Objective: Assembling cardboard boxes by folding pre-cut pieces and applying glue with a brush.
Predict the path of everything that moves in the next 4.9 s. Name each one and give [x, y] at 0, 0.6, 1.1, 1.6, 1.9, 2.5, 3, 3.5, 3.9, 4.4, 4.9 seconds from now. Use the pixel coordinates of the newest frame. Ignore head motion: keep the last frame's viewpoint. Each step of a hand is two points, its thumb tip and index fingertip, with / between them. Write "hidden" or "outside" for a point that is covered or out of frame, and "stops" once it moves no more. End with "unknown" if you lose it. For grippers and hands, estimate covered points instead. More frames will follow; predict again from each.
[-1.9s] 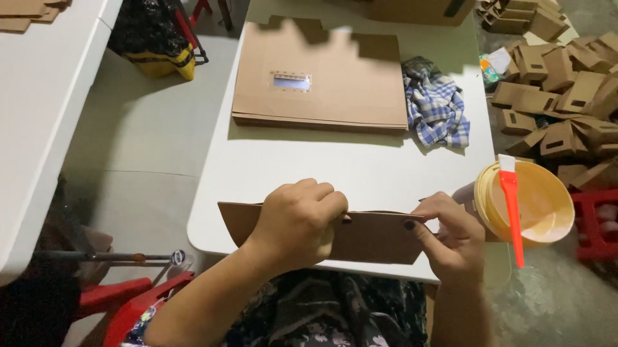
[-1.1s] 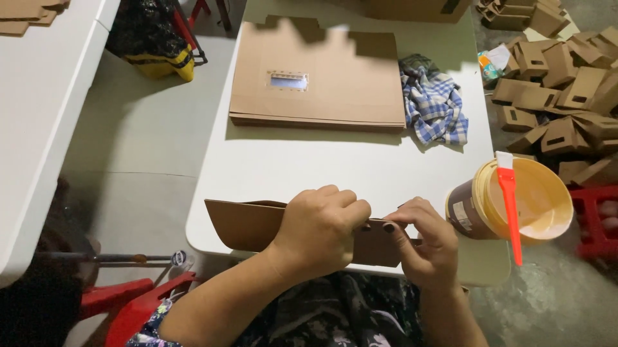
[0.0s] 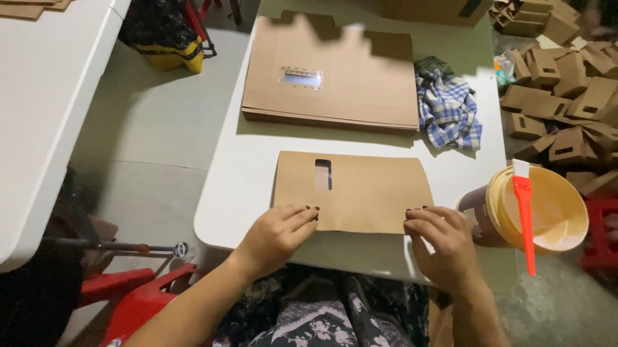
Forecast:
blue and white checkered cloth: [448, 105] [448, 105] [448, 105] [446, 102] [441, 101] [369, 199] [373, 205] [323, 203] [319, 199] [390, 210] [434, 232]
left hand: [307, 224]/[315, 223] [331, 280]/[336, 228] [315, 280]/[317, 230] [321, 272]/[313, 226] [306, 230]/[309, 224] [295, 220]/[302, 210] [292, 215]/[301, 211] [286, 210]/[296, 185] [284, 209]/[290, 195] [284, 209]/[293, 193] [283, 218]/[290, 197]
right hand: [413, 232]/[406, 227] [360, 248]/[354, 220] [377, 252]/[369, 230] [432, 119]/[450, 101] [439, 116]/[449, 121] [343, 235]/[336, 228] [348, 243]/[337, 234] [304, 241]/[298, 241] [293, 242]/[293, 242] [367, 247]/[357, 236] [400, 248]/[396, 233]

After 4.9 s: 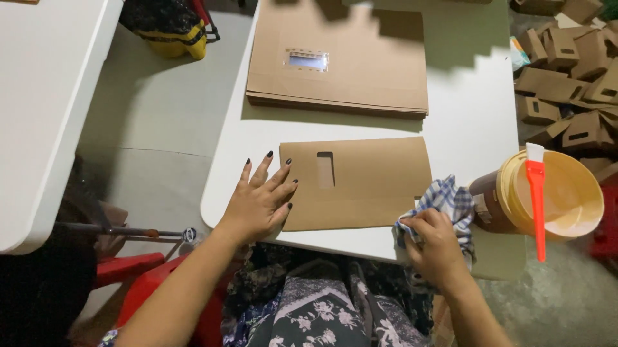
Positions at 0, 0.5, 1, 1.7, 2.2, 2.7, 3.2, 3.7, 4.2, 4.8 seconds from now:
folded brown cardboard box blank with window: [352, 184] [334, 184] [319, 186] [355, 214] [359, 211] [359, 209] [361, 205] [357, 201] [352, 197] [346, 217]
blue and white checkered cloth: [442, 220] [474, 101] [465, 113] stops
left hand: [289, 206]/[296, 184] [303, 275]/[284, 207] [265, 238]/[259, 224] [315, 236]/[318, 205] [325, 233]/[325, 207] [345, 224]/[334, 173] [346, 221]/[336, 167] [343, 217]/[326, 168] [326, 195]/[318, 171] [322, 211]/[319, 204]
right hand: [407, 236]/[403, 221] [453, 129]/[451, 128] [450, 157]/[457, 133] [401, 164]/[411, 132] [360, 181]/[371, 149] [368, 209]/[390, 174] [384, 239]/[400, 207] [402, 265]/[396, 257] [387, 268]/[396, 262] [417, 269]/[409, 250]

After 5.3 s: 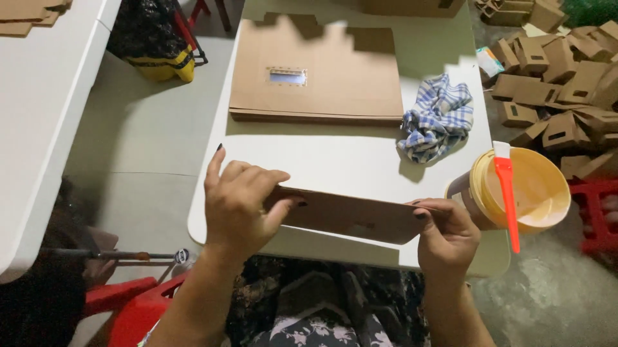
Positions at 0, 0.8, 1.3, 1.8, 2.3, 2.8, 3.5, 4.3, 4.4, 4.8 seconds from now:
folded brown cardboard box blank with window: [338, 213] [334, 225] [338, 229] [310, 219] [310, 227] [315, 217] [313, 210] stops
blue and white checkered cloth: [436, 119] [436, 119] [436, 119] [436, 119] [436, 119] [436, 119] [398, 158] [398, 194] [396, 187] [398, 142]
left hand: [295, 199]/[285, 180] [310, 210]/[297, 199] [303, 209]/[289, 224] [273, 163]/[256, 140] [351, 234]/[338, 190] [351, 235]/[346, 182] [348, 230]/[342, 170] [349, 240]/[338, 170] stops
right hand: [419, 211]/[420, 206] [416, 206]/[416, 205] [419, 215]/[417, 211] [388, 222]/[385, 220] [382, 217]/[382, 218] [379, 170]/[379, 151] [354, 179]/[353, 182] [359, 231]/[364, 234] [353, 215]/[359, 222] [351, 157]/[355, 160]

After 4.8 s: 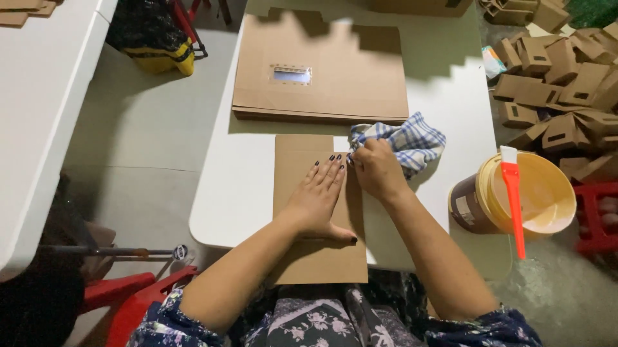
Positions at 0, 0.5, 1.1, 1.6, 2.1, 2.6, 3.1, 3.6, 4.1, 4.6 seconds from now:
blue and white checkered cloth: [404, 146] [431, 129] [434, 121] stops
left hand: [355, 246]/[343, 171] [346, 249]/[347, 178] [348, 194]/[352, 163] [344, 187]/[350, 161] [344, 187]/[348, 160] [354, 196]/[353, 165] [355, 183]/[351, 166] [357, 187]/[352, 169] [371, 252]/[367, 213] [332, 271]/[346, 250]
right hand: [355, 159]/[359, 162] [412, 155]/[412, 154] [368, 188]/[354, 180] [360, 179]/[352, 164] [365, 188]/[353, 170] [365, 226]/[354, 207] [356, 282]/[357, 280] [357, 270]/[350, 286] [359, 272]/[355, 284] [351, 256]/[360, 273]

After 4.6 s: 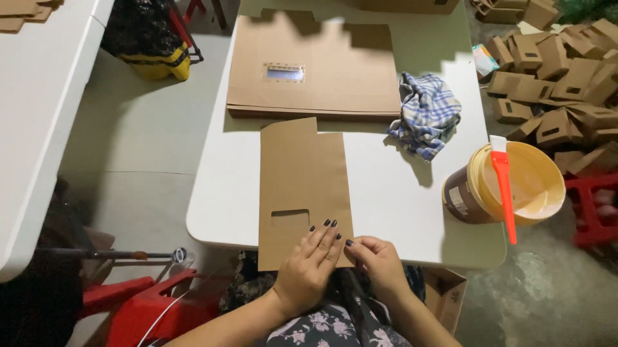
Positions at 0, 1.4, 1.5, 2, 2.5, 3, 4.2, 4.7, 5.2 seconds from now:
folded brown cardboard box blank with window: [304, 197] [317, 196] [321, 196] [344, 200] [330, 205] [335, 197] stops
left hand: [328, 260]/[342, 240] [333, 278]/[339, 282] [333, 278]/[338, 286] [321, 264]/[332, 256] [299, 189]/[284, 157] [308, 185]/[311, 161] [314, 186]/[311, 167] [296, 273]/[301, 230] [323, 280]/[316, 235]
right hand: [347, 246]/[356, 262] [358, 214]/[362, 236] [365, 206]/[371, 231] [392, 176]/[388, 194] [368, 183]/[365, 191] [360, 192]/[362, 169] [370, 266]/[370, 239] [375, 265]/[370, 239] [377, 258]/[375, 259]

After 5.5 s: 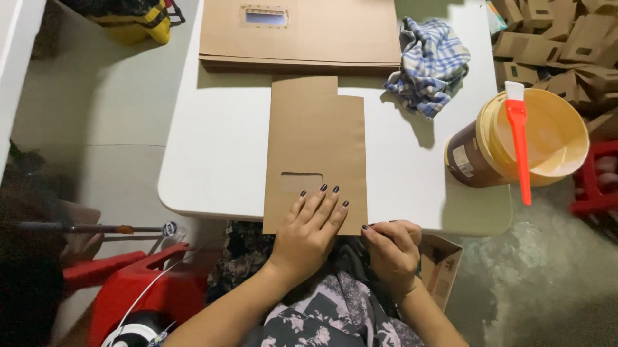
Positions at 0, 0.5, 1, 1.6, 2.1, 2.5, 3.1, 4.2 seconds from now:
folded brown cardboard box blank with window: [317, 159] [315, 160] [315, 159] [319, 163] [318, 155] [314, 164] [308, 152] [306, 202]
left hand: [334, 225]/[345, 206] [352, 236]/[348, 208] [360, 236]/[347, 207] [337, 230]/[346, 219] [333, 240]/[354, 250] [334, 246]/[330, 229] [337, 245]/[339, 248] [321, 167]/[328, 173]
right hand: [369, 231]/[366, 232] [359, 211]/[352, 186] [356, 128]/[354, 106] [386, 200]/[383, 185] [366, 179]/[362, 190] [375, 146]/[372, 157] [383, 99]/[378, 116] [364, 197]/[349, 184]

